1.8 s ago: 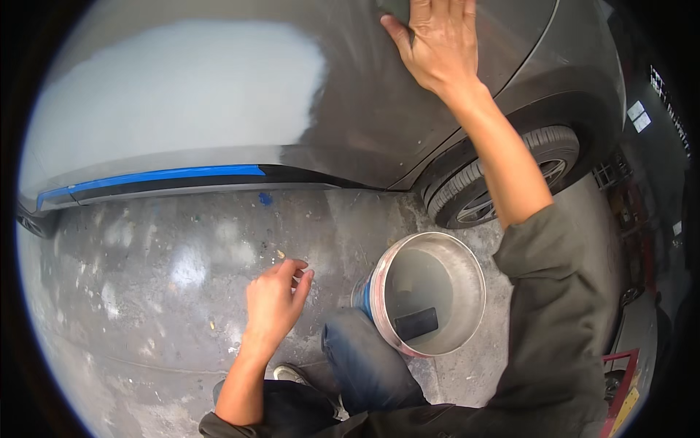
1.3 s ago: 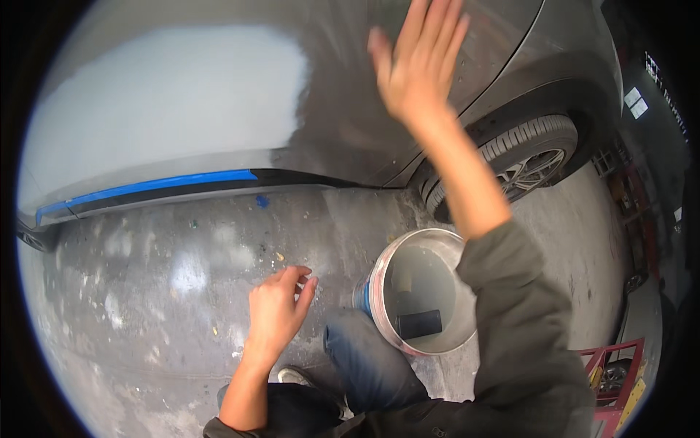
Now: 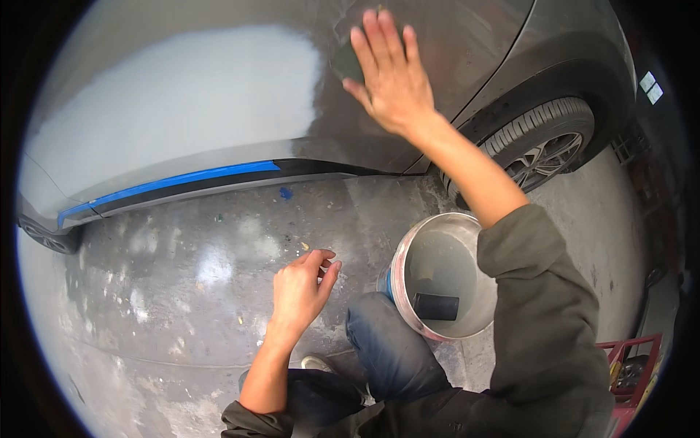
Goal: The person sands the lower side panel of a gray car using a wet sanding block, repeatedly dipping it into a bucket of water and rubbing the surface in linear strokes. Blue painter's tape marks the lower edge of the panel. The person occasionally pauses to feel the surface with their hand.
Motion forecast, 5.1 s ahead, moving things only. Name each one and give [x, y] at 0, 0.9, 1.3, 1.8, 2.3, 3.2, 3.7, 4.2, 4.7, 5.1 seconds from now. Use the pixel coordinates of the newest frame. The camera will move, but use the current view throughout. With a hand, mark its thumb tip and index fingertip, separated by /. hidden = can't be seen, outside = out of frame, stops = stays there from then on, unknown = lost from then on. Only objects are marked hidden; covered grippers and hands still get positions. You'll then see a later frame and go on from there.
gray-green sandpaper sheet: [359, 59] [332, 238] [329, 249] [318, 250] [300, 254] [343, 242] [372, 251] [434, 246] [438, 271] [475, 185]
left hand: [334, 266]/[328, 258] [313, 228]/[311, 229] [309, 230]/[307, 227] [291, 225]/[295, 228] [264, 218]/[276, 228] [296, 223]/[303, 225] [338, 238]/[326, 223] [357, 248]/[341, 232] [345, 246]/[335, 231] [350, 240]/[341, 225]
right hand: [347, 84]/[353, 31] [330, 228]/[331, 217] [332, 225]/[325, 221] [320, 223]/[319, 230] [303, 227]/[319, 244] [373, 230]/[374, 248] [391, 235]/[379, 241] [427, 247]/[419, 232] [434, 265]/[431, 264] [476, 184]/[456, 179]

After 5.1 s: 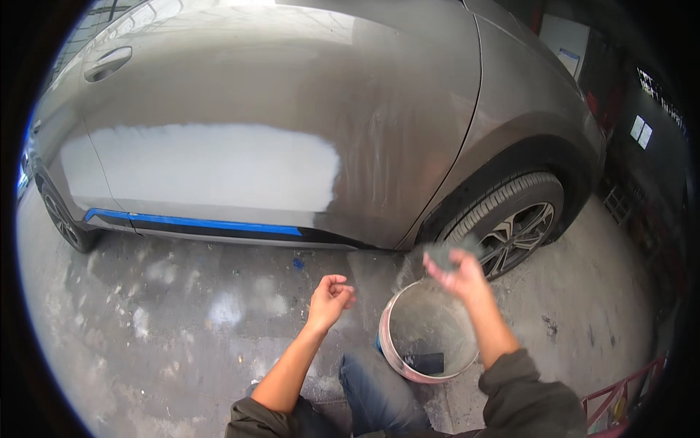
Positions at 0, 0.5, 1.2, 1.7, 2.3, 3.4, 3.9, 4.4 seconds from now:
gray-green sandpaper sheet: [451, 255] [434, 283] [420, 327] [419, 331] [490, 165] [335, 282] [352, 250] [350, 197]
left hand: [349, 290]/[343, 280] [340, 292]/[333, 281] [295, 250]/[297, 237] [325, 84]/[335, 47] [327, 114]/[352, 85] unknown
right hand: [451, 253]/[436, 252] [432, 280]/[419, 282] [416, 332]/[413, 333] [419, 333]/[416, 334] [486, 163]/[475, 164] [338, 273]/[333, 273] [355, 246]/[363, 244] [336, 179]/[369, 208]

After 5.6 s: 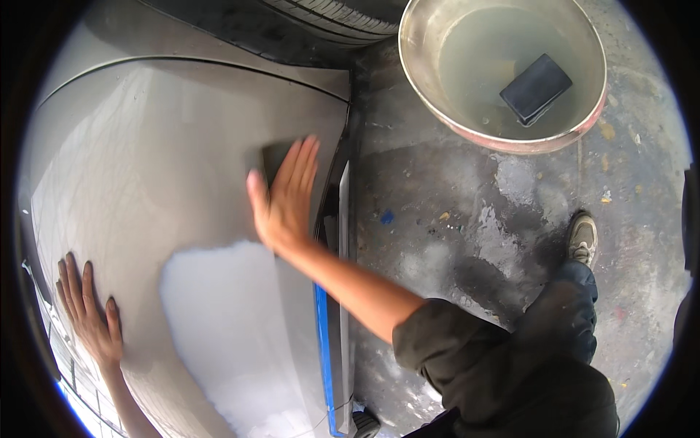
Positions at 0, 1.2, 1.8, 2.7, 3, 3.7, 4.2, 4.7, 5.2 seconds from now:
gray-green sandpaper sheet: [281, 164] [326, 140] [381, 118] [370, 108] [367, 113] [357, 162] [350, 209] [379, 187] [372, 149]
right hand: [250, 177]/[302, 143] [313, 146]/[336, 134] [375, 116]/[373, 114] [350, 112]/[352, 113] [351, 121]/[355, 119] [348, 169]/[343, 169] [336, 215]/[330, 214] [372, 195]/[370, 187] [367, 138]/[368, 130]

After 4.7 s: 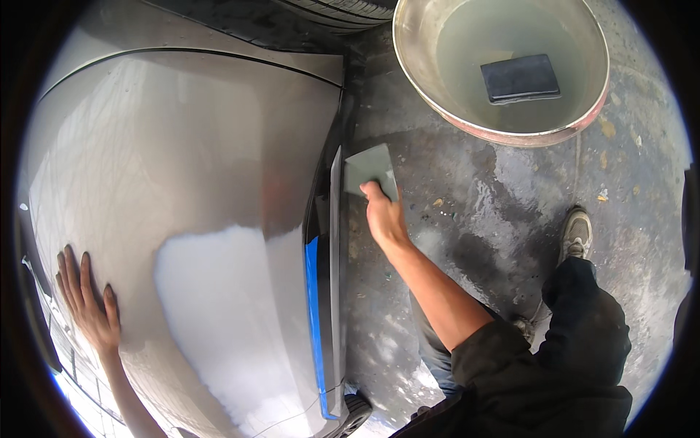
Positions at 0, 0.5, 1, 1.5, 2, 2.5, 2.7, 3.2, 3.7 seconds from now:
gray-green sandpaper sheet: [371, 172] [365, 134] [358, 126] [358, 128] [356, 123] [356, 129] [351, 146] [329, 207] [356, 178]
right hand: [363, 180]/[362, 172] [360, 122]/[362, 114] [353, 103]/[358, 97] [352, 103]/[355, 102] [344, 96]/[348, 100] [344, 104]/[353, 109] [340, 119]/[348, 125] [318, 181]/[325, 186] [345, 154]/[347, 155]

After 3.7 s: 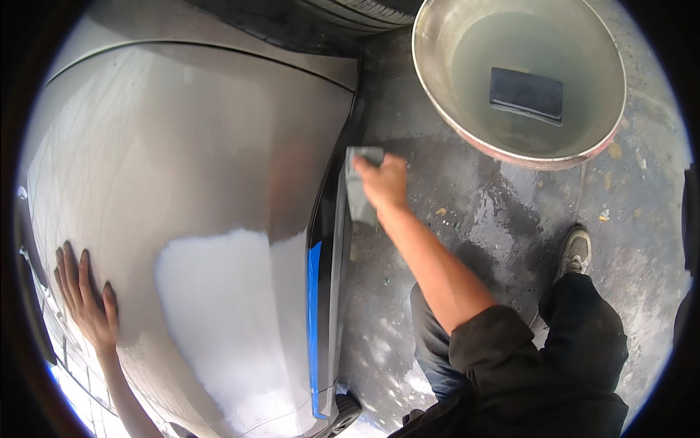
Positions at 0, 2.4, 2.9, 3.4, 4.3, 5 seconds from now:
gray-green sandpaper sheet: [363, 184] [351, 230] [297, 155] [272, 152] [281, 159] [270, 197]
right hand: [354, 160]/[356, 160] [354, 218]/[356, 218] [281, 169]/[316, 134] [250, 177]/[289, 119] [252, 175]/[299, 130] [242, 207]/[291, 176]

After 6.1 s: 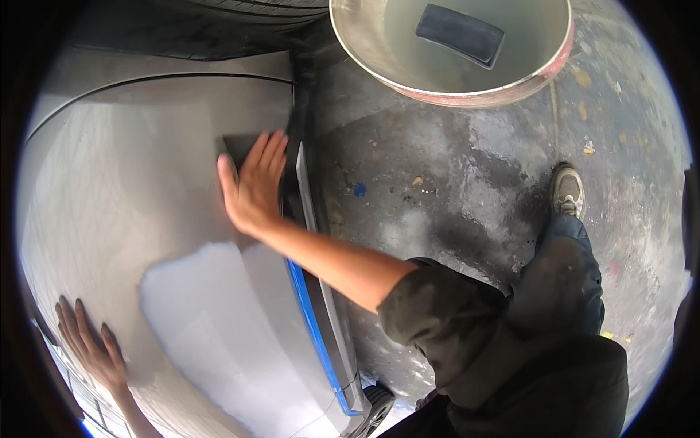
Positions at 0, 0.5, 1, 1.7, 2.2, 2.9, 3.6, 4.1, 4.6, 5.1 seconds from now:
gray-green sandpaper sheet: [247, 155] [218, 142] [204, 147] [221, 124] [265, 114] [265, 101] [248, 111] [250, 118] [240, 113] [206, 134]
right hand: [220, 161]/[268, 133] [197, 175]/[227, 109] [199, 183]/[199, 119] [224, 156]/[232, 97] [258, 134]/[276, 85] [254, 112]/[285, 87] [236, 129]/[265, 92] [249, 138]/[269, 90] [240, 137]/[254, 87] [200, 157]/[228, 103]

